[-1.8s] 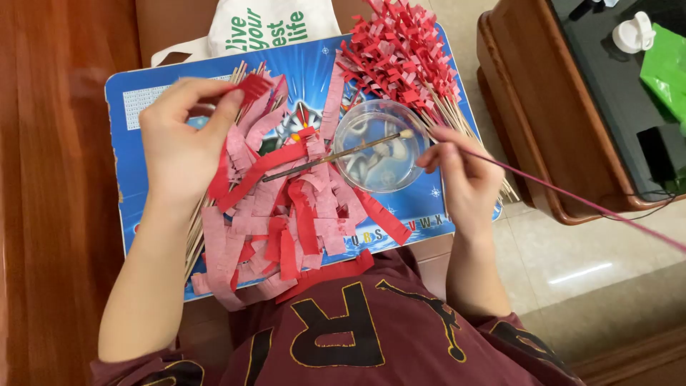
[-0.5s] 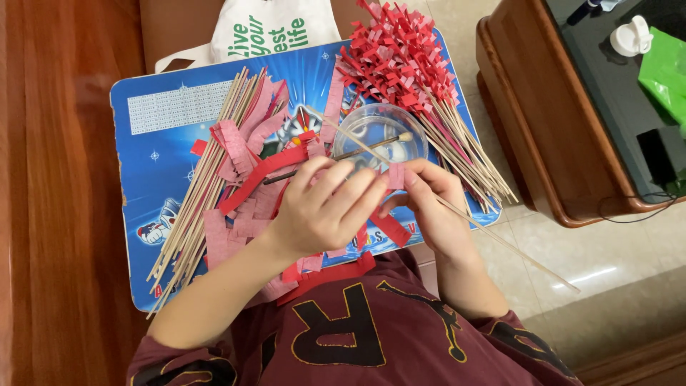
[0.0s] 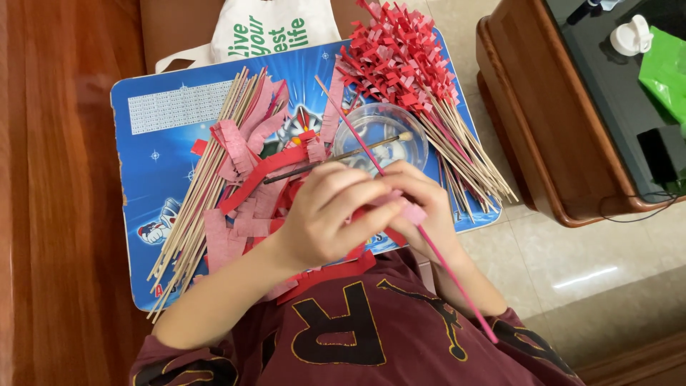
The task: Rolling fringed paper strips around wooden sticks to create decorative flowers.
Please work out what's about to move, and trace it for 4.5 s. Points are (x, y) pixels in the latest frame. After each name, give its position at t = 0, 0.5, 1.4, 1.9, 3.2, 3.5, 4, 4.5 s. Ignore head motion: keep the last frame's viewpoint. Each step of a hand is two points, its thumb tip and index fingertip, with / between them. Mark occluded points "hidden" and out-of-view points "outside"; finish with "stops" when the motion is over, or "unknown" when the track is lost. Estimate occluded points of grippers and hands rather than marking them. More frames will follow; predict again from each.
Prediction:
thin wooden stick with one pink side: (406, 208) (428, 177) (408, 157) (418, 154) (388, 167) (386, 171) (390, 168) (388, 179)
red and pink fringed paper strip: (408, 211) (418, 212) (344, 141) (352, 92) (374, 97) (375, 104) (383, 119) (379, 138)
left hand: (387, 213)/(398, 198) (367, 191)/(382, 210) (307, 100)/(316, 98) (316, 75)/(320, 65) (344, 98)/(353, 78) (345, 102)/(350, 79) (336, 103)/(348, 79) (344, 119)/(348, 103)
right hand: (373, 211)/(376, 187) (397, 188)/(410, 178) (417, 187)/(396, 169) (421, 186)/(415, 169) (401, 192)/(399, 166) (400, 193)/(397, 168) (407, 193)/(403, 168) (399, 200)/(399, 174)

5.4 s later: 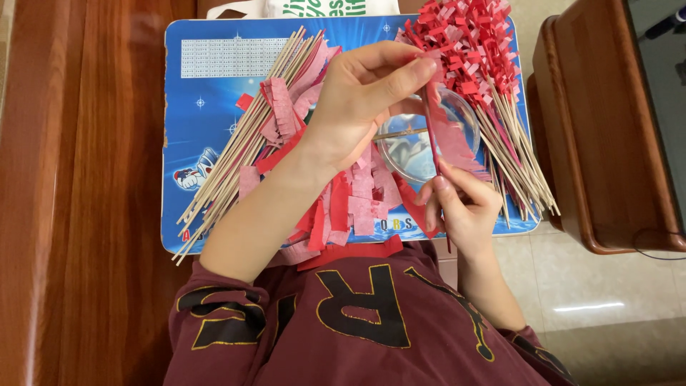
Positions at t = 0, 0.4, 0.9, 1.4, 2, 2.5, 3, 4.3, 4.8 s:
thin wooden stick with one pink side: (434, 153) (430, 155) (431, 154) (441, 153) (437, 153) (438, 152) (435, 146) (435, 146) (551, 159)
red and pink fringed paper strip: (447, 129) (434, 129) (437, 128) (452, 115) (451, 112) (451, 110) (448, 103) (441, 99) (343, 95)
left hand: (416, 70)/(429, 59) (414, 68)/(426, 60) (416, 65)/(421, 54) (419, 70)/(422, 39) (428, 73)/(432, 54) (428, 72)/(433, 50) (424, 77)/(433, 53) (418, 71)/(417, 50) (332, 33)/(338, 28)
right hand: (441, 184)/(437, 159) (435, 183)/(430, 164) (429, 179)/(425, 163) (439, 171)/(433, 149) (433, 172)/(430, 148) (433, 176)/(430, 149) (437, 176)/(426, 152) (431, 175)/(434, 148) (528, 158)/(519, 141)

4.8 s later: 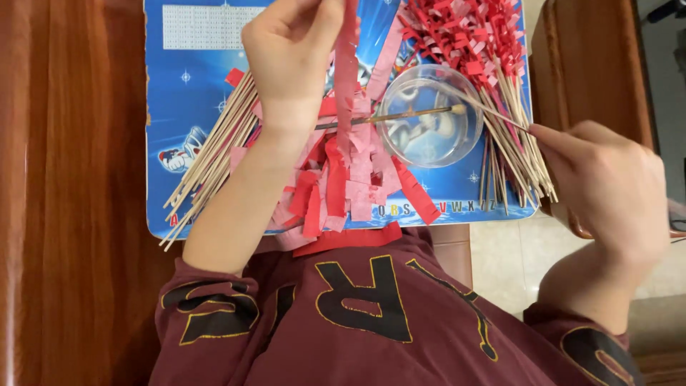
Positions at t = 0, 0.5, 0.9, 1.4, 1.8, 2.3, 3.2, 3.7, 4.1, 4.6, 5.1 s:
thin wooden stick with one pink side: (563, 145) (550, 134) (551, 141) (555, 147) (557, 151) (559, 193) (460, 123) (458, 126) (459, 125) (456, 128) (452, 127)
red and pink fringed paper strip: (345, 70) (382, 211) (415, 336) (420, 283) (424, 236) (429, 171) (455, 77) (480, 56) (470, 76) (456, 88) (469, 65)
left hand: outside (547, 270)/(555, 248) (565, 284)/(572, 264) (592, 333)/(599, 313) (597, 374)/(603, 351) (436, 167)/(459, 145) (457, 15)/outside (460, 13)/outside (457, 19)/outside (458, 26)/(466, 2) (455, 26)/(461, 4)
right hand: (539, 144)/(530, 125) (513, 124)/(502, 121) (500, 128)/(496, 124) (500, 133)/(489, 126) (504, 137)/(497, 127) (522, 175)/(515, 157) (461, 149)/(453, 131) (460, 148)/(450, 130) (460, 147)/(449, 131) (458, 153)/(446, 137) (447, 155)/(448, 133)

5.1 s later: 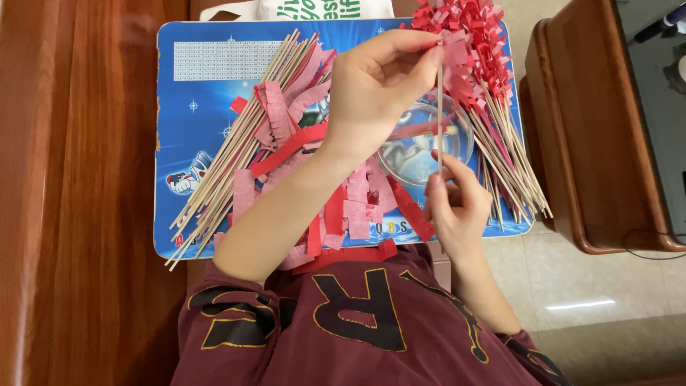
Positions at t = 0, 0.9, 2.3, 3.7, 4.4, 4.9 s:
thin wooden stick with one pink side: (439, 151) (434, 138) (412, 128) (406, 128) (406, 127) (400, 126)
red and pink fringed paper strip: (450, 96) (393, 100) (369, 85) (373, 97) (381, 97) (380, 91)
left hand: (436, 63)/(440, 44) (373, 11)/(384, 6) (350, 7)/(364, 5) (346, 10)/(361, 24) (370, 26)/(383, 28) (363, 28)/(392, 25)
right hand: (437, 177)/(437, 156) (440, 186)/(442, 157) (429, 168)/(436, 165) (422, 180)/(423, 174) (420, 182)/(412, 179) (418, 188)/(405, 188)

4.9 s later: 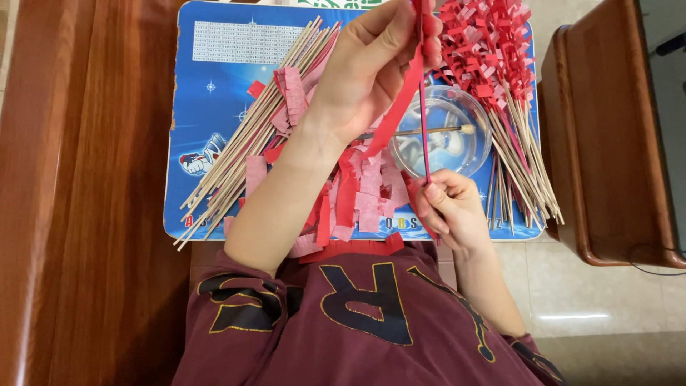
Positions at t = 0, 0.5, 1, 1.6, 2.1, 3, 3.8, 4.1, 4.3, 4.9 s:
thin wooden stick with one pink side: (423, 120) (422, 120) (427, 116) (431, 117) (435, 117) (441, 121) (444, 118) (440, 117) (443, 117) (447, 117)
red and pink fringed paper strip: (409, 81) (411, 94) (441, 91) (439, 85) (449, 87) (460, 89) stops
left hand: (398, 14)/(427, 13) (408, 21)/(438, 26) (411, 26)/(436, 27) (421, 43)/(439, 21) (422, 44)/(432, 33) (432, 61)/(451, 44) (436, 79)/(455, 65) (433, 75)/(447, 64) (432, 79)/(447, 73) (443, 92)/(460, 87)
right hand: (434, 185)/(420, 184) (434, 195)/(419, 200) (437, 186)/(421, 194) (435, 184)/(416, 196) (428, 176)/(428, 165) (445, 175)/(420, 168) (447, 179)/(420, 173) (443, 170)/(427, 165) (446, 167)/(428, 166) (452, 165)/(426, 169)

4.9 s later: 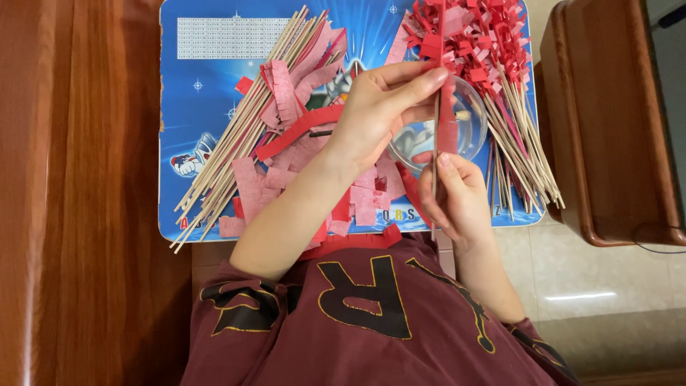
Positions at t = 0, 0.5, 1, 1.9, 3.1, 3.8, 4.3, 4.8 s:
thin wooden stick with one pink side: (437, 105) (442, 111) (437, 112) (427, 115) (423, 117) (431, 114) (443, 113) (445, 115)
red and pink fringed paper strip: (445, 77) (450, 77) (443, 72) (422, 80) (417, 85) (423, 75) (442, 77) (440, 79)
left hand: (431, 79)/(450, 72) (433, 91)/(445, 78) (433, 99)/(447, 97) (412, 93)/(420, 86) (410, 94)/(421, 85) (410, 89)/(421, 74) (429, 112)/(448, 100) (440, 129)/(458, 108)
right hand: (445, 154)/(418, 160) (446, 153)/(423, 161) (449, 155)/(422, 167) (454, 135)/(443, 132) (470, 145)/(452, 140) (438, 147)/(439, 135) (451, 153)/(449, 138) (458, 156)/(441, 146)

